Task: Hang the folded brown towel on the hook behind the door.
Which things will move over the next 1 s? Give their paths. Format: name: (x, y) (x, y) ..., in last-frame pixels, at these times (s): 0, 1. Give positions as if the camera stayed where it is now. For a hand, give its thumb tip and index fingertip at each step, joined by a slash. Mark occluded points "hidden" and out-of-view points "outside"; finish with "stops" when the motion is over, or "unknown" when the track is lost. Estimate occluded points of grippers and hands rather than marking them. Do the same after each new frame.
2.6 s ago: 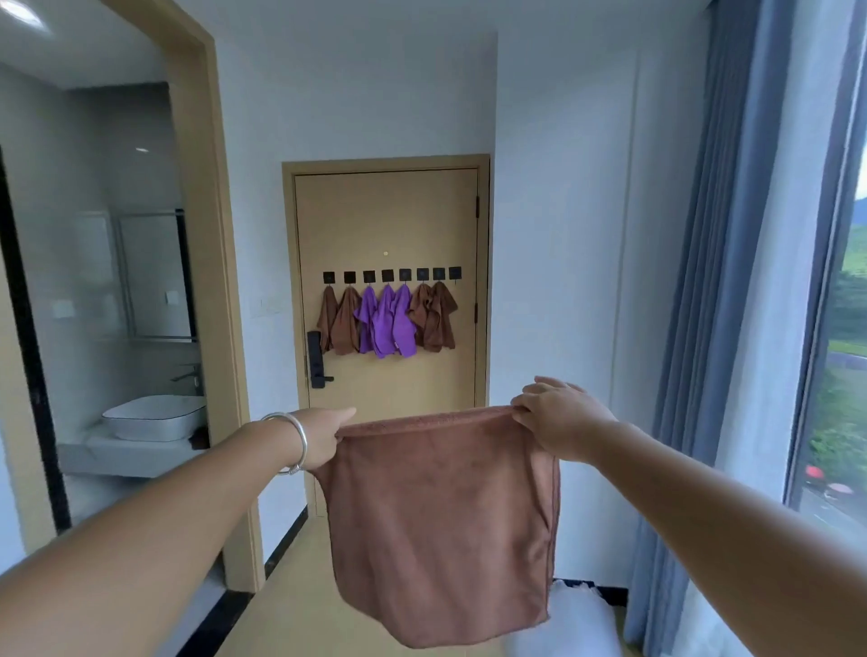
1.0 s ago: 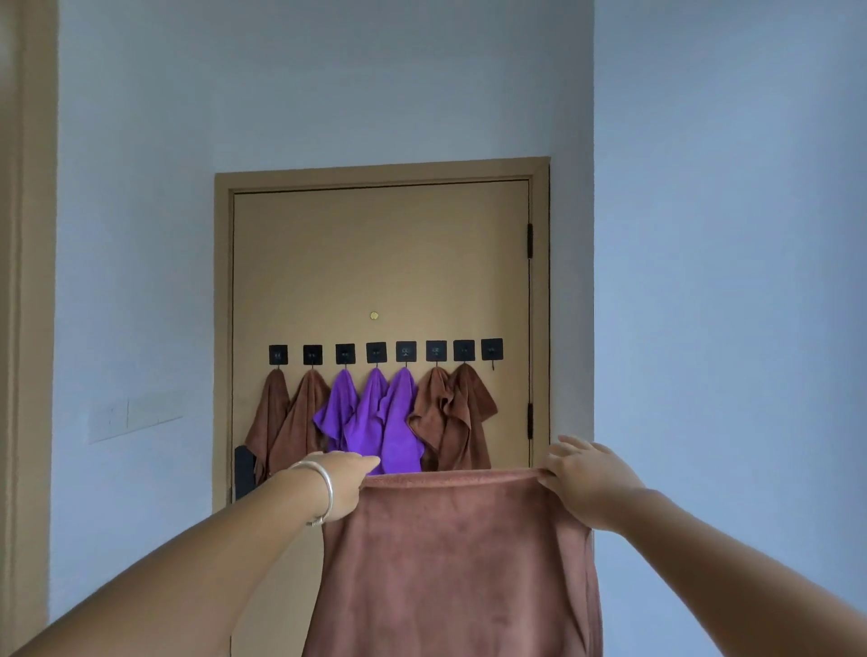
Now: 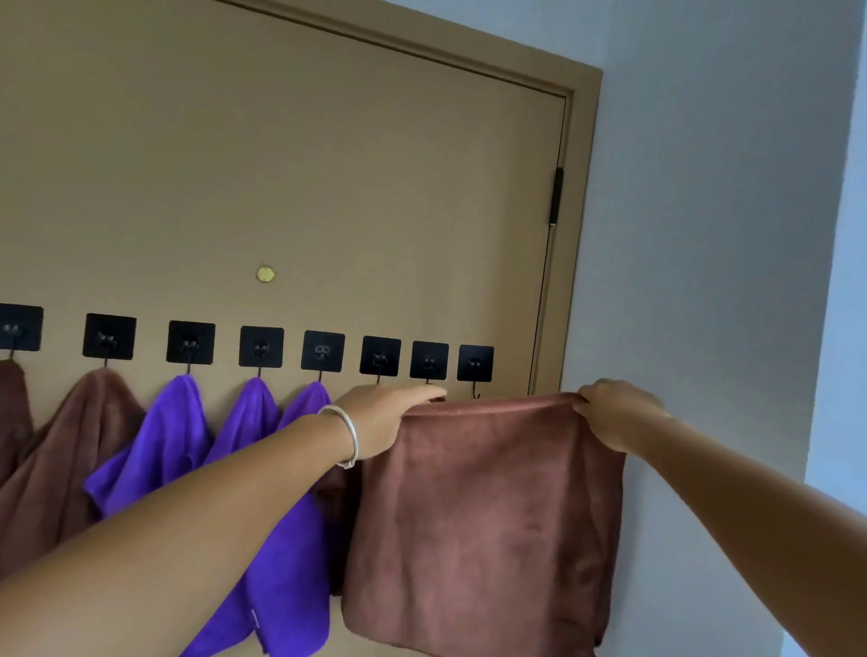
brown towel: (485, 528) (472, 486)
left hand: (387, 409)/(445, 398) (463, 415)/(463, 412)
right hand: (576, 395)/(580, 405) (511, 410)/(505, 407)

